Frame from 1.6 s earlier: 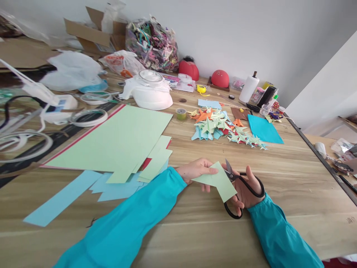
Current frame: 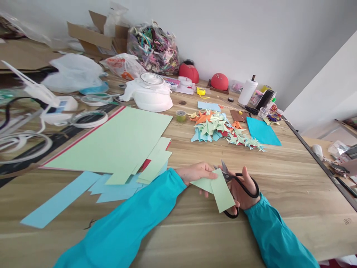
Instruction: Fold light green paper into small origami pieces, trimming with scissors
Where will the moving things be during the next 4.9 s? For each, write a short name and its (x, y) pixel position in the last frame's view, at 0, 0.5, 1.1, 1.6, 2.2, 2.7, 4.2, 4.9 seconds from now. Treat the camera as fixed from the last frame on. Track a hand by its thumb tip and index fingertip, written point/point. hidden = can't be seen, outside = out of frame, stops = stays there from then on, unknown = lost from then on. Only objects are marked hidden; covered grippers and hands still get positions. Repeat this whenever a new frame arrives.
black-handled scissors: (235, 185) (246, 177) (251, 173) (258, 174) stops
folded light green paper: (205, 182) (211, 177) (208, 170) (209, 165) (214, 171) (221, 164) (220, 167) (221, 167)
small light green paper strip: (222, 191) (222, 186) (219, 166) (229, 157) (185, 143) stops
left hand: (221, 178)/(218, 188) (223, 176)/(222, 178) (214, 168)/(215, 170) (210, 162)/(214, 163) (219, 172)/(218, 172) (219, 161)/(218, 162) (218, 179)/(218, 170) (217, 168)/(212, 171)
right hand: (240, 167)/(217, 170) (239, 171)/(239, 163) (253, 175)/(253, 169) (235, 169)/(236, 170) (223, 160)/(220, 154) (233, 164)/(228, 167) (223, 179)/(223, 170) (223, 173)/(229, 169)

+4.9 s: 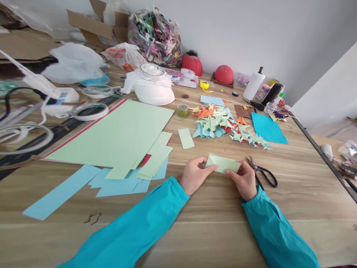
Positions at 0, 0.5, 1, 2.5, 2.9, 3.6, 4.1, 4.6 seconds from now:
left hand: (219, 166)/(214, 168) (220, 166)/(209, 164) (221, 164)/(217, 168) (221, 164)/(218, 169) (216, 159)/(218, 165) (217, 160)/(218, 166) (219, 163)/(217, 166) (219, 162)/(214, 170)
right hand: (225, 171)/(231, 167) (226, 170)/(230, 171) (225, 173)/(231, 172) (228, 167)/(229, 171) (228, 167)/(229, 170) (231, 164)/(232, 171) stops

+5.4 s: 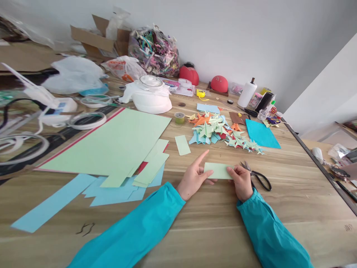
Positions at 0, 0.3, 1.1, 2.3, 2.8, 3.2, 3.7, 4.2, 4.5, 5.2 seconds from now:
left hand: (217, 169)/(208, 150) (218, 174)/(221, 172) (218, 176)/(220, 169) (219, 177)/(221, 173) (217, 177)/(220, 173) (216, 176)/(219, 173) (216, 177)/(220, 172) (216, 177)/(220, 169) (216, 178)/(220, 171) (216, 179)/(221, 172)
right hand: (228, 167)/(230, 174) (228, 167)/(230, 174) (226, 167)/(228, 174) (225, 170)/(223, 175) (225, 170)/(227, 178) (225, 170)/(227, 176) (225, 170)/(228, 176) (223, 172)/(225, 171) (218, 179)/(220, 175) (218, 179)/(222, 179)

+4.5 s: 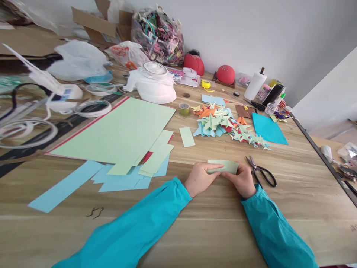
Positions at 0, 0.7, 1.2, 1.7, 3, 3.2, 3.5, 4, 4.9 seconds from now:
left hand: (220, 173)/(224, 166) (220, 173)/(225, 167) (221, 174)/(224, 165) (220, 174)/(224, 166) (212, 171)/(220, 163) (210, 173)/(221, 163) (223, 174)/(224, 172) (220, 170)/(221, 168) (222, 173)/(222, 168)
right hand: (222, 174)/(224, 170) (222, 174)/(226, 174) (224, 176)/(224, 168) (222, 178)/(222, 167) (226, 174)/(227, 164) (228, 172)/(229, 163) (226, 174)/(226, 164) (226, 175)/(227, 163) (222, 175)/(221, 168)

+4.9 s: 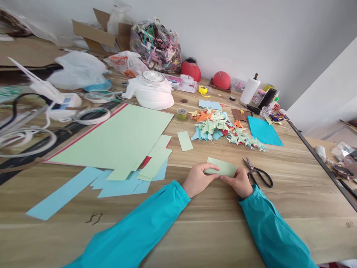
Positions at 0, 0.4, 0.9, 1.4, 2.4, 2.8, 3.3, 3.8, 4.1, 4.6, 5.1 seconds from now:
left hand: (219, 175)/(220, 171) (219, 175)/(221, 168) (215, 171)/(217, 163) (211, 170)/(217, 164) (219, 178)/(227, 177) (216, 173)/(224, 172) (215, 169)/(217, 172) (220, 176)/(219, 175) (217, 172)/(216, 172) (210, 166)/(212, 162) (219, 173)/(220, 172)
right hand: (220, 177)/(219, 170) (221, 177)/(220, 168) (224, 176)/(224, 165) (225, 175)/(226, 163) (223, 179)/(222, 170) (228, 176)/(226, 166) (225, 173)/(224, 167) (222, 175)/(219, 177) (226, 174)/(221, 175) (229, 170)/(224, 172) (221, 174)/(217, 176)

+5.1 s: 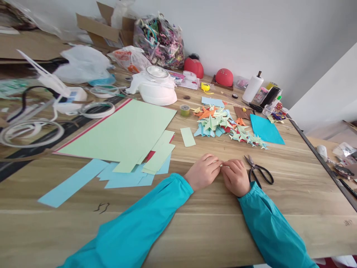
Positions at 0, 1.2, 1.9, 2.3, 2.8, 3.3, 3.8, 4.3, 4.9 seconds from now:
folded light green paper: (223, 164) (225, 162) (222, 164) (220, 161) (225, 161) (221, 165) (222, 174) (223, 168) (220, 169)
left hand: (221, 169)/(222, 168) (222, 166)/(222, 165) (218, 168)/(217, 165) (213, 163)/(212, 162) (220, 164)/(218, 165) (214, 172)/(212, 173) (215, 150)/(215, 153) (227, 159)/(227, 159) (225, 159)/(225, 163)
right hand: (223, 170)/(219, 171) (227, 164)/(225, 166) (225, 167)/(221, 167) (226, 165)/(225, 167) (227, 166)/(225, 167) (224, 171)/(220, 173) (226, 168)/(225, 172) (227, 164)/(227, 168) (223, 167)/(225, 171)

